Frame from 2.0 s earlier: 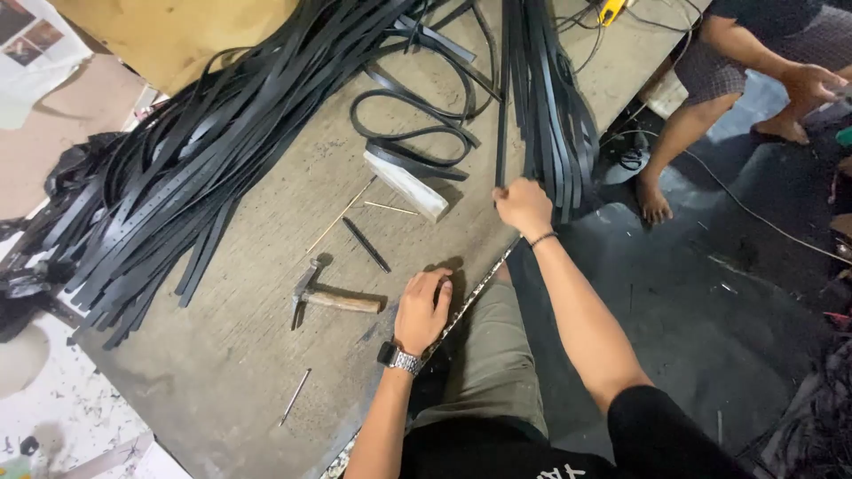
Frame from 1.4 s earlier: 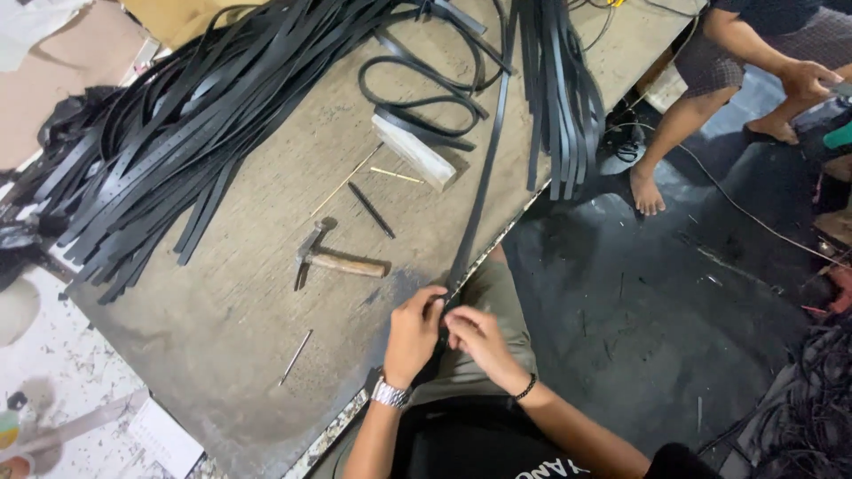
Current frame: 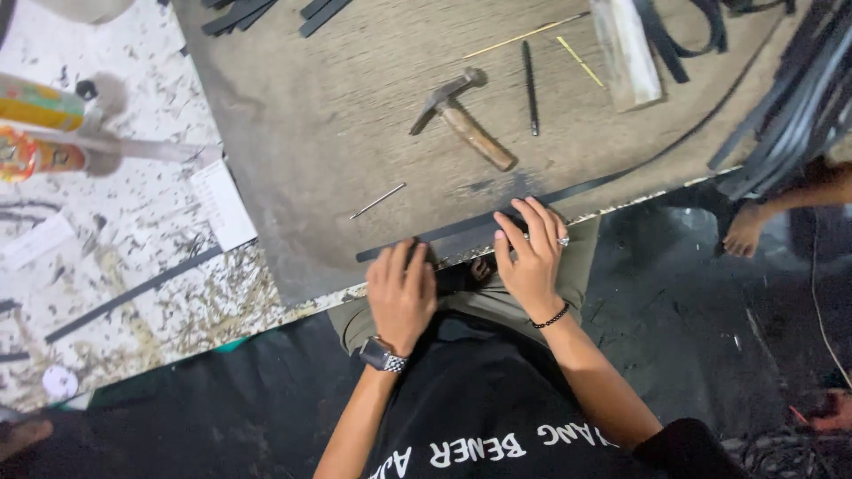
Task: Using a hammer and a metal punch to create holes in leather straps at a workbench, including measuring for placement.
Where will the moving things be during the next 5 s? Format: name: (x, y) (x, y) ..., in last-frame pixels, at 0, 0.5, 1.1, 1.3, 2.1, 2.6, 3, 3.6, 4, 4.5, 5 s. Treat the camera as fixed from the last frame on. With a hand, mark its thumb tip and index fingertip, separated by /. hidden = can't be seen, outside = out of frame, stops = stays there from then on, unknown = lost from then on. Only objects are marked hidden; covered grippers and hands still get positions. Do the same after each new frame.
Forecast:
plain black leather strap: (619, 174) (590, 181) (633, 162) (592, 180) (653, 150) (653, 150) (655, 157) (678, 134) (675, 139) (662, 160) (670, 157)
black leather strap with punched holes: (692, 40) (692, 40) (692, 40) (692, 40) (651, 161) (612, 170) (625, 172) (622, 170) (617, 172) (608, 176) (639, 158)
left hand: (427, 263)/(426, 247) (438, 266)/(429, 237) (418, 265)/(409, 242) (422, 267)/(420, 246) (491, 258)/(501, 249) (394, 265)/(406, 260) (374, 249)/(385, 241) (419, 244)/(416, 231) (415, 241)/(412, 233) (419, 243)/(414, 230) (422, 245)/(418, 231)
right hand: (499, 228)/(495, 215) (495, 225)/(488, 213) (550, 174)/(543, 171) (661, 90)/(666, 79) (468, 271)/(473, 287) (580, 177)/(568, 173) (594, 179)/(589, 179) (588, 182)/(590, 179) (591, 177)/(593, 200) (529, 197)/(530, 185) (601, 185)/(604, 165)

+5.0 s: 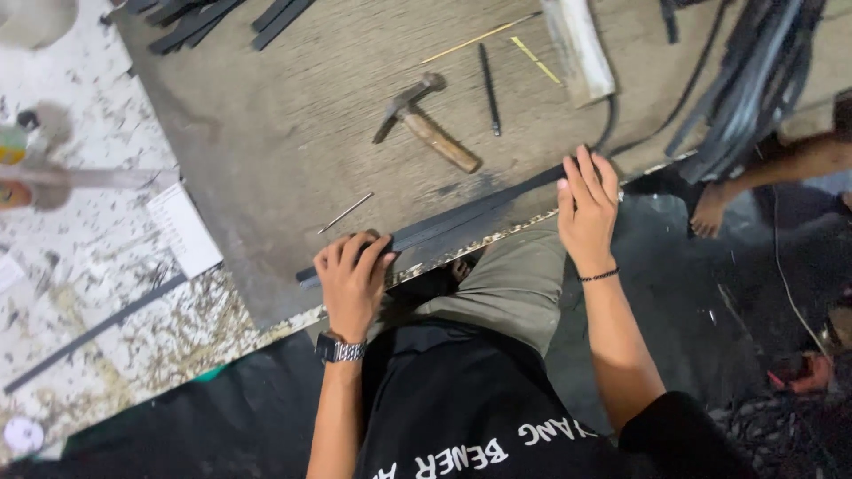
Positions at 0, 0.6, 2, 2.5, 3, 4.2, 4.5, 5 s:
plain black leather strap: (628, 145) (679, 115) (610, 185) (601, 168) (593, 154) (585, 160) stops
black leather strap with punched holes: (596, 149) (618, 116) (646, 131) (662, 88) (645, 114) (560, 148) stops
right hand: (564, 178)/(565, 158) (602, 117)/(614, 112) (771, 53)/(761, 47) outside (734, 48)/(728, 50) (472, 206)/(474, 207) (467, 205)/(470, 208) (469, 207)/(467, 207)

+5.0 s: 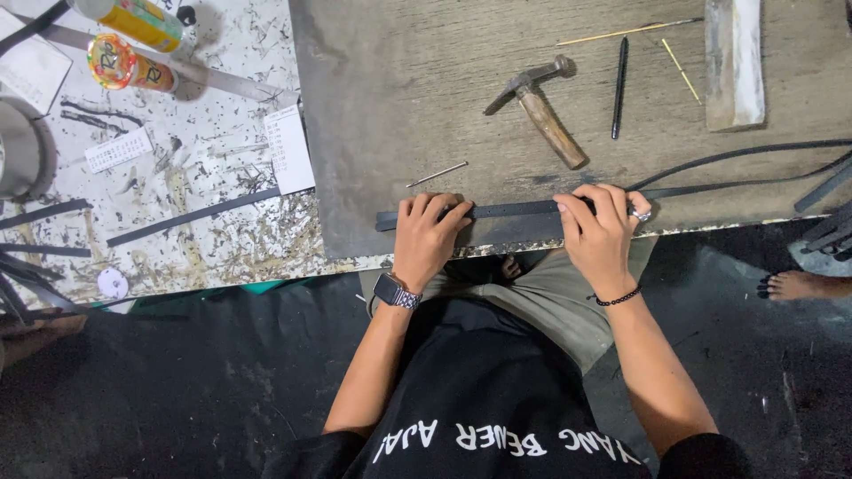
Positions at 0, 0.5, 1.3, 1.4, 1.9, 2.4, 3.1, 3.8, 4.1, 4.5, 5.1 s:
right hand: (561, 200)/(558, 200) (561, 199)/(559, 199) (561, 198)/(561, 199) (561, 198)/(560, 199) (551, 209)/(560, 199) (552, 207)/(562, 200) (557, 208)/(562, 199) (557, 209)/(562, 201) (557, 206)/(562, 199) (538, 209)/(536, 205) (545, 201)/(542, 198)

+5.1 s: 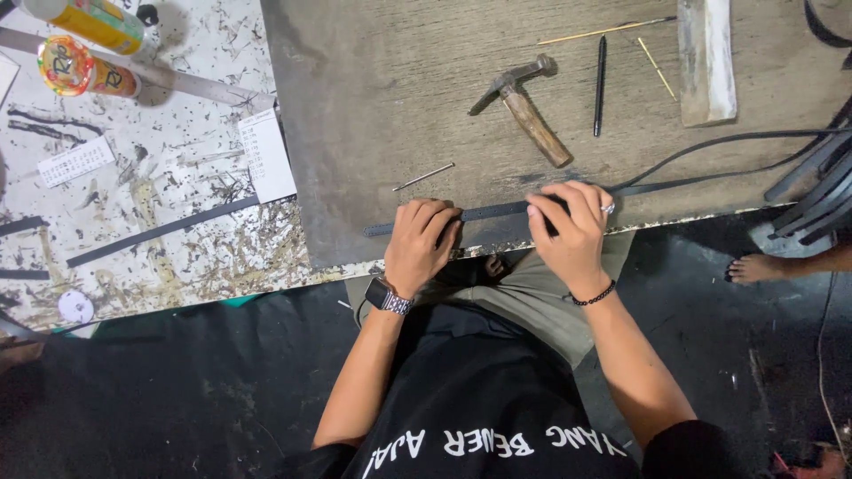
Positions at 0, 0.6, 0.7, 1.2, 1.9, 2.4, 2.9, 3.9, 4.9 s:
plain black leather strap: (668, 184) (692, 179) (691, 177) (664, 181) (646, 184) (645, 186) (646, 189) (653, 186) (654, 185)
black leather strap with punched holes: (666, 160) (687, 146) (688, 145) (659, 159) (644, 160) (642, 163) (643, 165) (650, 162) (652, 161)
short thin wooden stick: (656, 67) (644, 68) (640, 72) (578, 125) (464, 221) (460, 222) (465, 221) (473, 217) (503, 214)
left hand: (459, 219)/(458, 212) (459, 221)/(456, 211) (458, 221)/(456, 211) (459, 222)/(456, 207) (437, 231)/(444, 193) (404, 215)/(415, 191) (417, 217)/(435, 198) (444, 218)/(442, 214) (444, 218)/(442, 213)
right hand: (532, 200)/(529, 197) (645, 105)/(655, 84) (648, 97)/(647, 89) (543, 182)/(540, 196) (456, 216)/(454, 218) (451, 222)/(451, 222) (448, 224)/(446, 222) (462, 219)/(459, 217) (497, 212)/(491, 210)

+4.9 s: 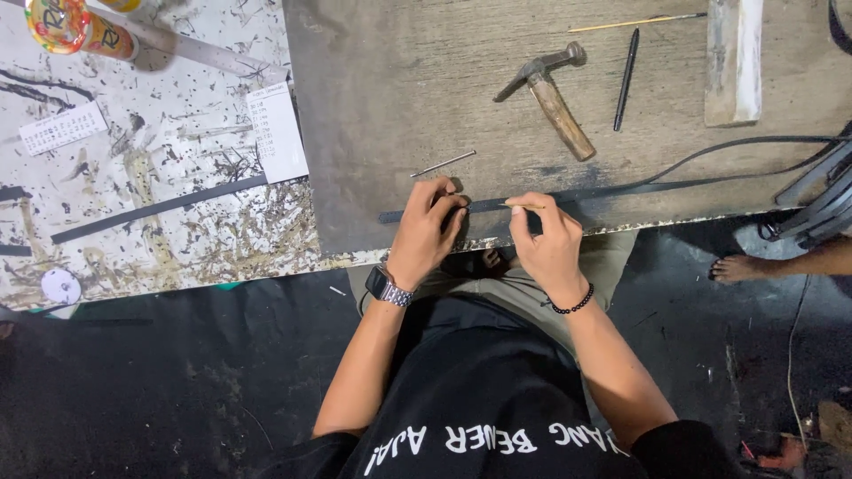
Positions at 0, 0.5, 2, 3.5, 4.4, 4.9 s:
plain black leather strap: (684, 184) (685, 183) (692, 183) (705, 184) (711, 184) (713, 184)
black leather strap with punched holes: (684, 160) (685, 159) (691, 159) (705, 158) stops
short thin wooden stick: (530, 206) (528, 207) (559, 203) (589, 206) (620, 201) (594, 205)
left hand: (462, 207)/(461, 203) (463, 207)/(461, 204) (462, 207)/(463, 203) (541, 207)/(540, 196) stops
right hand: (519, 204)/(514, 202) (514, 204)/(512, 206) (548, 202)/(545, 202) (574, 202)/(573, 202) (608, 199)/(605, 199) (579, 203)/(580, 201)

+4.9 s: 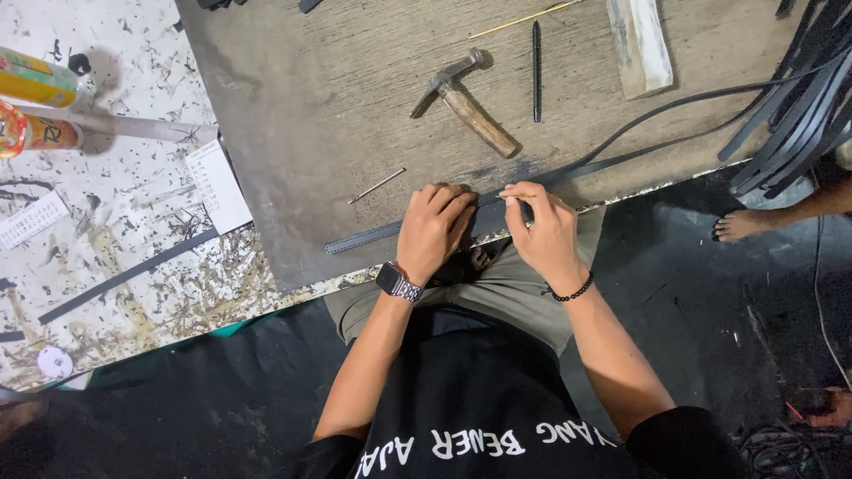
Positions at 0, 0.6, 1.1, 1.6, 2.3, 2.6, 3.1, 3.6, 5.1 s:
short thin wooden stick: (522, 197) (553, 183) (552, 187) (552, 192) (592, 186) (579, 180) (541, 196) (545, 189) (563, 189)
left hand: (473, 207)/(474, 198) (472, 207)/(473, 197) (472, 207)/(473, 198) (472, 207)/(481, 197) (507, 198)/(506, 188) (508, 200)/(508, 190) (506, 199)/(506, 189) (507, 199)/(506, 190) (505, 199)/(517, 192)
right hand: (508, 197)/(508, 196) (544, 185)/(546, 186) (543, 186)/(545, 186) (542, 192)/(543, 193) (582, 183)/(581, 183) (569, 179)/(570, 180) (530, 194)/(529, 194) (536, 188)/(534, 190) (550, 187)/(549, 187)

